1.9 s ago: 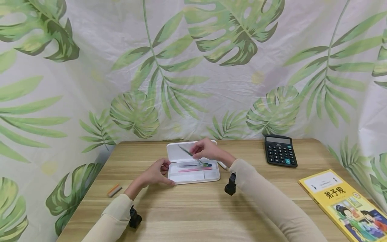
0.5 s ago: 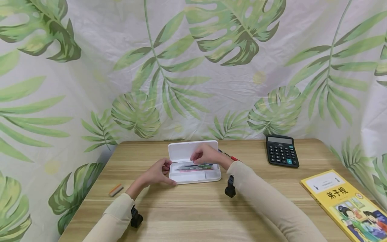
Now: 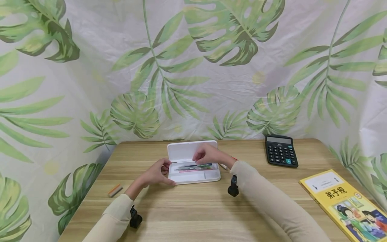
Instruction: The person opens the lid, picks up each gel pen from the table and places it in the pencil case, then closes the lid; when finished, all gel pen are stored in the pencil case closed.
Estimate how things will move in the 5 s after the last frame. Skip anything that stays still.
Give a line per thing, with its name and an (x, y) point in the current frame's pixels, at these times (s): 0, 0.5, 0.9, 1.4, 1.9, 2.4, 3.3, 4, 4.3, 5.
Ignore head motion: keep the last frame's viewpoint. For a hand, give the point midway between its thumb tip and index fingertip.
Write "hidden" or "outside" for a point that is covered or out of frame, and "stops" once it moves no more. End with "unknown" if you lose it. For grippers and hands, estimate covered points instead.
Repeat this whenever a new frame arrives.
red-capped gel pen: (231, 158) (231, 158) (231, 158) (231, 158) (232, 158) (232, 158) (236, 159) (237, 159) (235, 158) (210, 160)
right hand: (189, 161) (200, 160) (214, 157) (219, 151) (218, 152) (218, 154) (223, 156) (226, 156) (223, 155) (201, 158)

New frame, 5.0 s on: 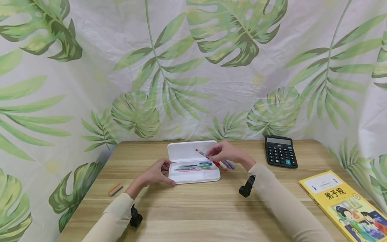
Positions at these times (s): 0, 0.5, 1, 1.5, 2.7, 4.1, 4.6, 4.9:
red-capped gel pen: (210, 159) (198, 161) (195, 162) (196, 165) (192, 165) stops
right hand: (201, 157) (188, 158) (185, 161) (184, 161) (196, 159) (215, 154) stops

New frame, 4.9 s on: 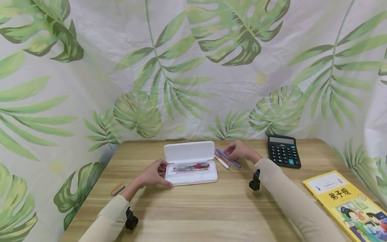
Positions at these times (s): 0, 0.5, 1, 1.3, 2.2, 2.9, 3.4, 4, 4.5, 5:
purple gel pen: (228, 158) (229, 158) (229, 158) (231, 160) (233, 161) (218, 157) (202, 159) (193, 162) (191, 164) (191, 168)
right hand: (219, 155) (220, 156) (220, 157) (222, 158) (224, 159) (209, 154) (194, 157) (185, 161) stops

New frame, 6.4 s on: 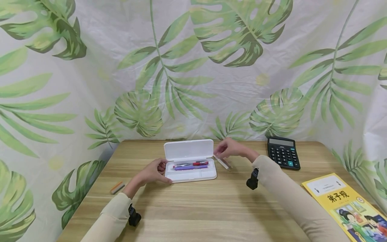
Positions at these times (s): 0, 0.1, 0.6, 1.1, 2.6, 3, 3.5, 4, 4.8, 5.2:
pink gel pen: (224, 161) (224, 161) (224, 161) (224, 159) (227, 160) (229, 161) (233, 162) (231, 161) (213, 158) (200, 157)
right hand: (210, 154) (211, 153) (212, 152) (210, 153) (217, 158) (219, 160) (224, 161) (222, 159) (204, 157) (191, 156)

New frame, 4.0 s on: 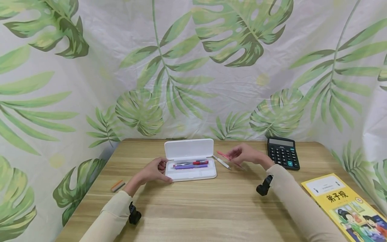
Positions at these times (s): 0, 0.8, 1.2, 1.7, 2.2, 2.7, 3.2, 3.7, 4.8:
pink gel pen: (231, 160) (214, 157) (201, 156) (194, 154) (194, 158) stops
right hand: (222, 159) (204, 156) (192, 155) (185, 154) (184, 157) (184, 159) (185, 158) (197, 153) (208, 155)

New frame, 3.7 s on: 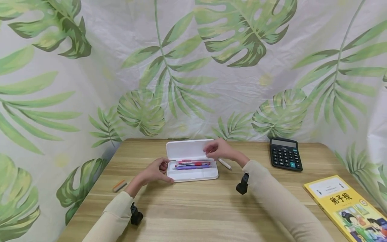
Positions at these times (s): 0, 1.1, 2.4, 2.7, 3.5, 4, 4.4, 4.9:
white gel pen: (223, 162) (223, 161) (231, 162) (234, 165) (232, 165) (219, 159) (209, 157) (201, 157)
right hand: (199, 154) (210, 155) (219, 160) (223, 162) (222, 161) (210, 156) (200, 154) (192, 154)

